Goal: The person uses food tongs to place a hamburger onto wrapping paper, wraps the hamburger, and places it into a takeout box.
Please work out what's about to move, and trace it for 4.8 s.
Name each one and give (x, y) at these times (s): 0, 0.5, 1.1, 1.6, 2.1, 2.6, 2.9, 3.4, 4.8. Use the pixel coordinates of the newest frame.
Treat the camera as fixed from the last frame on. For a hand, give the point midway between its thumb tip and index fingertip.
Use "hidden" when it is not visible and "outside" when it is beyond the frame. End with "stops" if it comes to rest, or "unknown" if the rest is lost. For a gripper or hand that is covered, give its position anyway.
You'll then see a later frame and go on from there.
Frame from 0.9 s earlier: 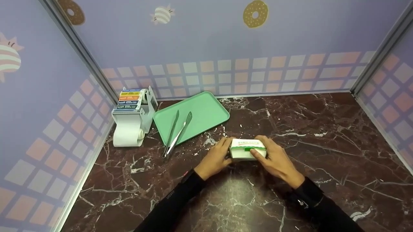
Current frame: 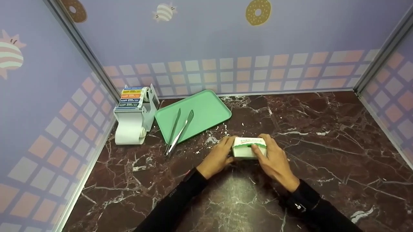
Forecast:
left hand: (234, 145) (234, 146) (234, 146) (233, 146) (235, 147) (240, 143) (240, 139) (240, 141) (236, 152)
right hand: (253, 140) (254, 139) (252, 139) (253, 140) (252, 140) (252, 141) (253, 141) (252, 142) (254, 151)

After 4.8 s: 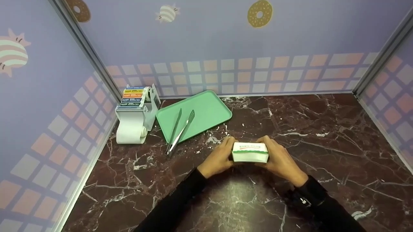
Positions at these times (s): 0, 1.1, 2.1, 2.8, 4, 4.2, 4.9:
right hand: (254, 152) (255, 147) (256, 141) (254, 145) stops

